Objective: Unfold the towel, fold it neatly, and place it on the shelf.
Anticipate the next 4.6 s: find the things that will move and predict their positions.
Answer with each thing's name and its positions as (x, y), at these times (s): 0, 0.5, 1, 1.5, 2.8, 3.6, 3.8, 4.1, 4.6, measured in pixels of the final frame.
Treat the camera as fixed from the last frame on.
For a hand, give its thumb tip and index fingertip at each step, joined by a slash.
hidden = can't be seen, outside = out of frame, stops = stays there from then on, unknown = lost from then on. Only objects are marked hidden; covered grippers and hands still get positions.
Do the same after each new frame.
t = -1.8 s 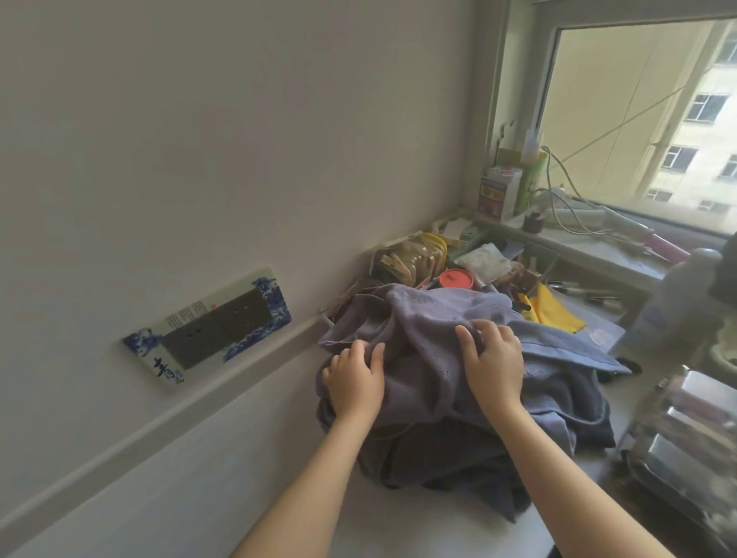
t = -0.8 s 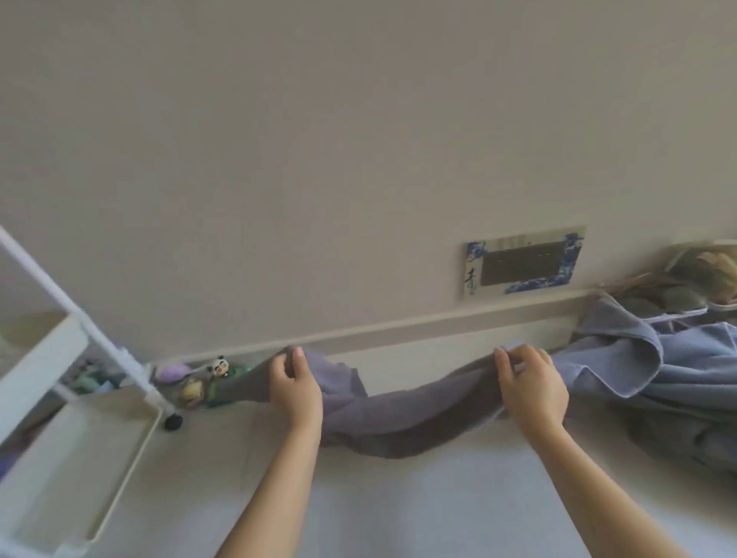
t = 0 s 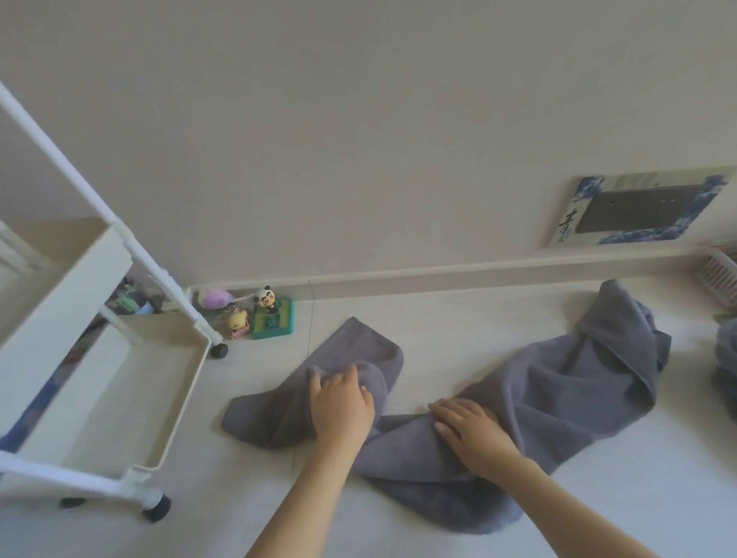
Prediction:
purple-gray towel: (443, 443) (444, 453) (442, 449) (457, 473) (433, 442) (403, 454) (398, 455) (405, 464) (434, 462)
left hand: (360, 383)/(352, 364) (380, 375)/(373, 366) (351, 378)/(333, 407) (342, 409)/(328, 452) (346, 408)/(339, 416) (312, 407)/(279, 389) (320, 410)/(291, 388) (345, 444)/(325, 412) (387, 460)/(368, 422)
right hand: (435, 416)/(430, 401) (427, 412)/(426, 393) (430, 398)/(440, 409) (434, 435)/(466, 454) (415, 369)/(421, 364) (410, 421)/(406, 389) (395, 439)/(398, 418) (415, 473)/(417, 446) (472, 457)/(484, 456)

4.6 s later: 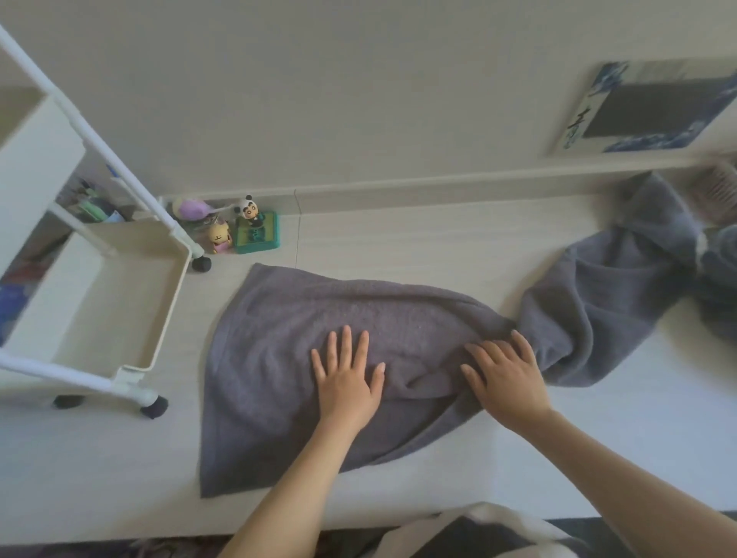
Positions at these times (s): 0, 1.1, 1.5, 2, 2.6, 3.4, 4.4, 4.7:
purple-gray towel: (426, 362) (419, 350) (422, 331) (421, 334) (431, 337) (446, 345) (496, 336) (491, 338)
left hand: (381, 362)/(361, 329) (468, 308)/(446, 283) (498, 300)/(478, 280) (499, 294)/(500, 295) (485, 294)/(487, 288) (573, 332)/(568, 323) (646, 327)/(622, 292) (636, 325)/(604, 325)
right hand: (463, 356)/(473, 358) (589, 277)/(593, 286) (617, 357)/(625, 357) (529, 304)/(528, 313) (604, 336)/(631, 355) (607, 369)/(627, 357) (666, 354)/(668, 336) (687, 342)/(693, 348)

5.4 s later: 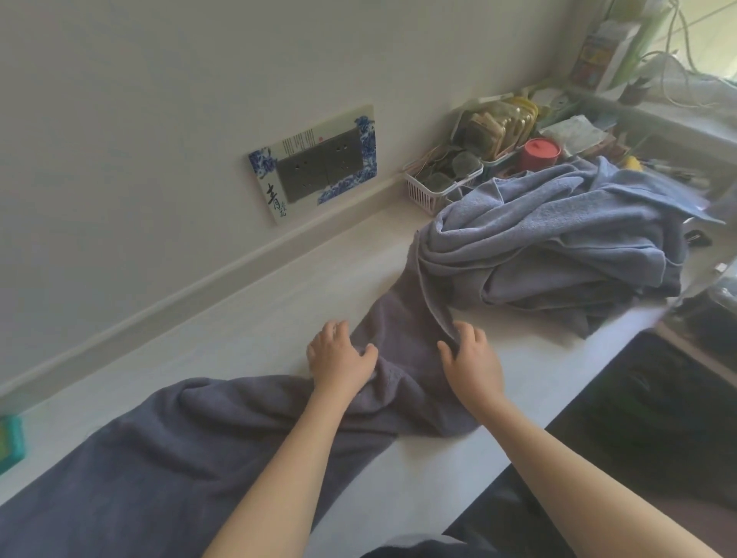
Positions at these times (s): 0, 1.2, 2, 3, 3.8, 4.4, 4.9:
purple-gray towel: (276, 431) (260, 419) (416, 387) (615, 217) (533, 244) (194, 473) (240, 490)
left hand: (369, 341)/(347, 321) (367, 287)/(380, 294) (464, 223)/(456, 222) (617, 33)/(588, 32) (545, 60)/(526, 86) (45, 254)/(113, 269) outside/(37, 522)
right hand: (443, 340)/(456, 323) (408, 274)/(397, 294) (506, 186)/(496, 198) outside (670, 107)/(653, 119) (172, 338)/(157, 361) (85, 547)/outside

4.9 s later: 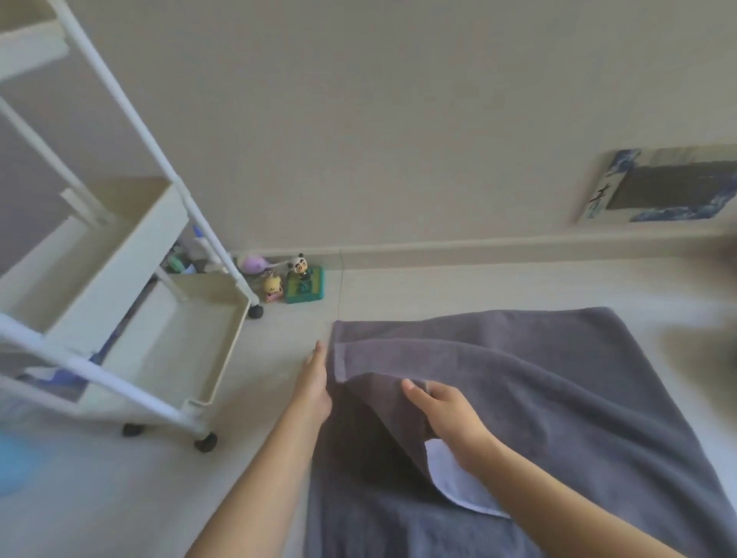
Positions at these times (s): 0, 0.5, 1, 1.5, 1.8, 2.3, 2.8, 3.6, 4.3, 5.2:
purple-gray towel: (501, 420) (482, 434) (511, 419) (524, 420) (514, 432) (510, 429) (504, 427) (498, 415) (480, 405) (485, 403)
left hand: (327, 336)/(336, 346) (350, 452)/(344, 474) (353, 411)/(358, 429) (348, 399)/(358, 410) (332, 470)/(323, 495) (320, 468)/(319, 478) (362, 458)/(359, 436) (482, 466)/(468, 426) (516, 446)/(497, 407) (544, 506)/(531, 488)
right hand: (405, 380)/(398, 405) (402, 443)/(407, 456) (442, 470)/(440, 427) (474, 442)/(478, 443) (462, 494)/(468, 501) (445, 510)/(446, 502) (474, 499)/(476, 473) (627, 500)/(632, 498) (681, 468)/(697, 465) (686, 489)/(689, 468)

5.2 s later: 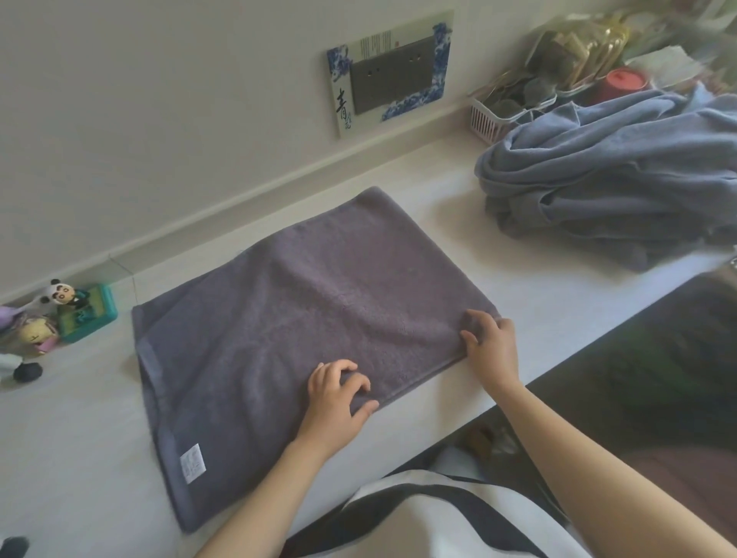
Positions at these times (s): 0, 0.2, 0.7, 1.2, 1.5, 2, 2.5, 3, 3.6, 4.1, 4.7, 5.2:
purple-gray towel: (305, 339) (305, 340) (304, 338) (318, 324) (332, 321) (329, 324) (336, 322) (332, 326) (343, 325) (353, 322) (343, 331) (326, 350)
left hand: (375, 398)/(364, 389) (370, 385)/(360, 391) (343, 381)/(335, 357) (315, 369)/(299, 347) (315, 373)/(308, 348) (304, 404)/(280, 381) (191, 362)/(179, 370) (151, 356)/(135, 347) (173, 353)/(151, 338) (211, 374)/(196, 378) (201, 372)/(193, 392) (141, 372)/(144, 367)
right hand: (466, 327)/(467, 310) (481, 330)/(489, 304) (442, 330)/(450, 301) (420, 325)/(411, 296) (369, 341)/(360, 309) (369, 346)/(369, 312) (305, 399)/(313, 354) (299, 405)/(310, 355) (302, 409)/(310, 377) (343, 399)/(344, 379) (312, 438)/(318, 433) (307, 445)/(313, 441)

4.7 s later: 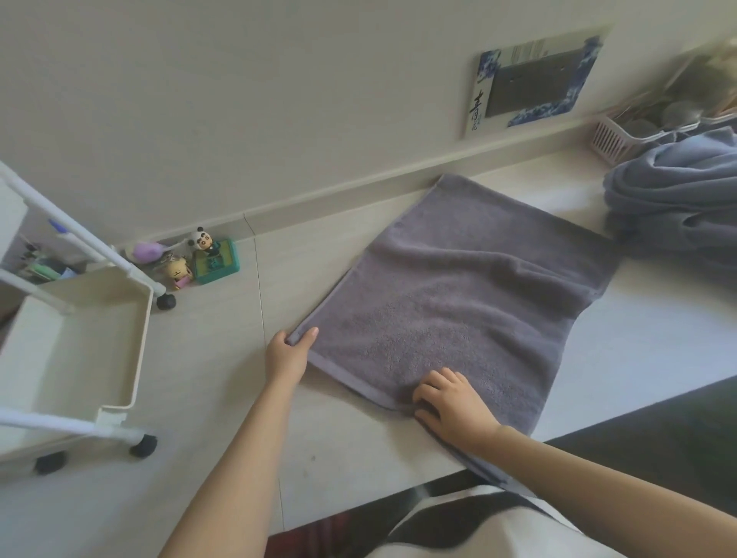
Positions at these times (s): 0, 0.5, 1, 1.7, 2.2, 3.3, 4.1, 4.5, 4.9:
purple-gray towel: (455, 316) (455, 325) (466, 318) (462, 334) (477, 347) (472, 323) (457, 304) (458, 301) (459, 311)
left hand: (315, 329)/(303, 345) (283, 313)/(284, 310) (374, 275)/(365, 270) (393, 363)/(368, 359) (392, 374)/(374, 373) (353, 250)/(357, 256) (432, 306)/(419, 278) (430, 314)/(420, 316) (410, 319)/(391, 337)
right hand: (417, 409)/(419, 407) (430, 409)/(431, 407) (478, 310)/(492, 332) (510, 312)/(503, 299) (521, 342)/(514, 334) (502, 213)/(515, 214) (462, 286)/(455, 269) (476, 295)/(481, 301) (490, 299)/(499, 301)

